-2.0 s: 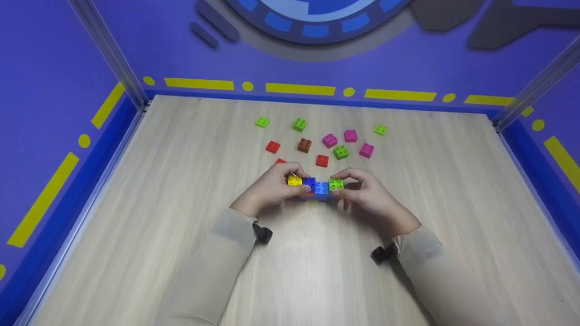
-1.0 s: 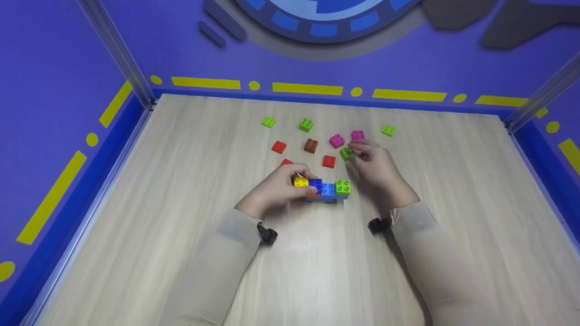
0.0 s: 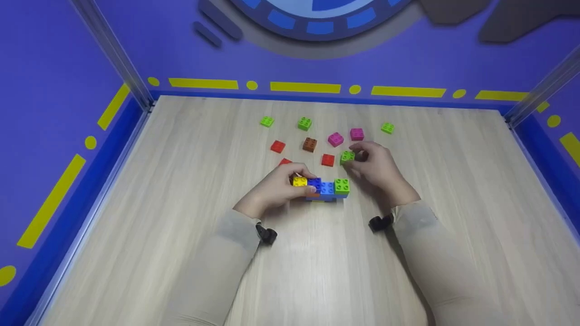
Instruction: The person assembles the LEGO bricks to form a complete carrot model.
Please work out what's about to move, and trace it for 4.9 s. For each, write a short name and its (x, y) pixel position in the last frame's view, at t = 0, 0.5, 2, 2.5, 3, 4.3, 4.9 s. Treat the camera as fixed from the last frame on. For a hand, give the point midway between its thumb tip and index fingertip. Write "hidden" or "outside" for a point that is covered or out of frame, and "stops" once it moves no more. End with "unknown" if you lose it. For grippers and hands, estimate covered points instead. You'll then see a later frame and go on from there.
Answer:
multicolored LEGO assembly: (321, 190) (321, 190) (321, 190) (321, 190) (321, 190) (331, 185) (332, 184)
green square brick: (347, 158) (341, 160) (329, 181) (328, 183) (328, 184) (339, 177) (340, 177)
left hand: (319, 189) (319, 189) (319, 190) (318, 190) (318, 190) (316, 143) (314, 146)
right hand: (351, 160) (342, 164) (330, 186) (328, 190) (326, 190) (341, 183) (342, 184)

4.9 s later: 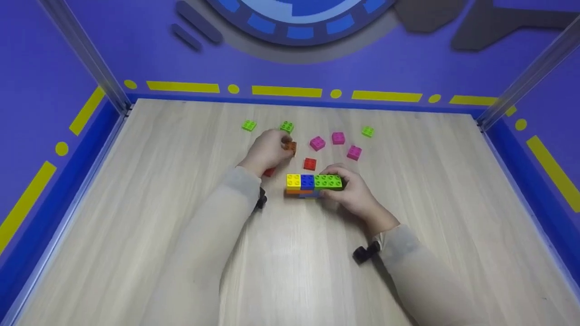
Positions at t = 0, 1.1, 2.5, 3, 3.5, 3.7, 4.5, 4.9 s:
brown square brick: (290, 148) (297, 174) (300, 178) stops
left hand: (296, 150) (304, 179) (308, 182) (308, 179) (310, 178) (310, 178) (309, 183) (309, 182)
right hand: (323, 187) (324, 187) (323, 187) (323, 187) (330, 175) (354, 159) (361, 162) (358, 162)

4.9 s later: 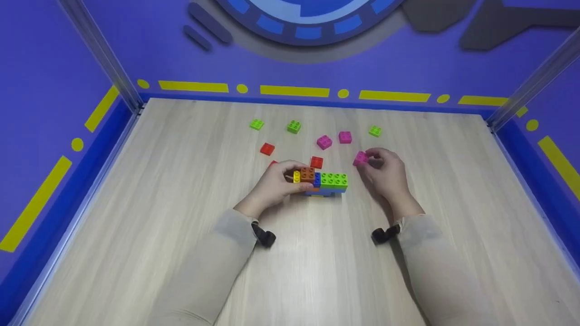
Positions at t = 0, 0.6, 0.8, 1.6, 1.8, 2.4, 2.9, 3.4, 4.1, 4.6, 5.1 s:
pink square brick: (361, 158) (353, 158) (350, 159) (336, 176) stops
left hand: (315, 180) (315, 181) (315, 180) (314, 180) (314, 180) (315, 180) (316, 183) (303, 139) (300, 126) (298, 132) (303, 130)
right hand: (365, 162) (356, 160) (352, 162) (339, 178) stops

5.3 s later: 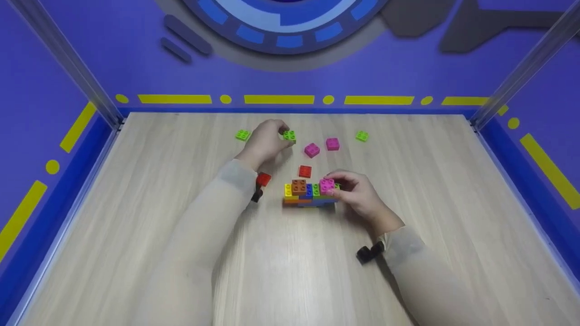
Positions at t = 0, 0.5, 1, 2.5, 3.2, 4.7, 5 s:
green square brick: (289, 136) (300, 146) (309, 166) (313, 186) (315, 187) stops
left hand: (295, 141) (306, 152) (315, 172) (319, 193) (319, 192) (316, 155) (313, 154)

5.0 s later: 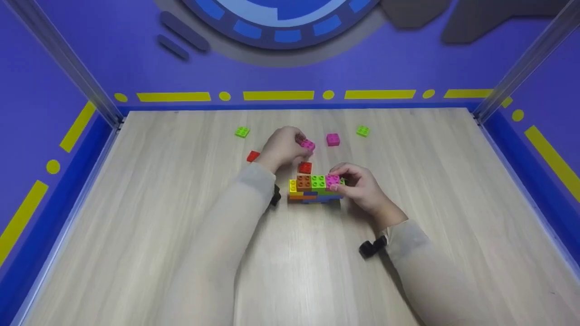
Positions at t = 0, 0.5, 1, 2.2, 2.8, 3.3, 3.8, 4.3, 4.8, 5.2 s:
pink square brick: (308, 146) (305, 150) (309, 172) (311, 177) stops
pink square brick: (333, 139) (333, 139) (333, 139) (333, 139) (333, 139) (333, 139) (333, 143) (332, 145) (332, 158) (330, 173)
left hand: (313, 149) (311, 154) (314, 176) (317, 181) stops
right hand: (332, 185) (332, 185) (333, 185) (332, 185) (347, 155) (343, 139) (335, 148) (335, 148) (337, 161) (333, 174)

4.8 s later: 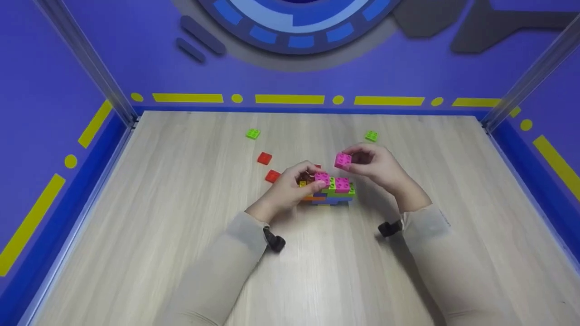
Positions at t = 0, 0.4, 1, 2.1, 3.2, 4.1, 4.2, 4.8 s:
pink square brick: (343, 160) (340, 175) (338, 179) stops
flat red square brick: (272, 177) (272, 177) (272, 177) (272, 177) (274, 177) (303, 170) (306, 172) (314, 177)
left hand: (328, 183) (328, 182) (327, 183) (326, 182) (276, 180) (307, 175) (311, 176) (324, 181)
right hand: (346, 164) (342, 177) (339, 181) stops

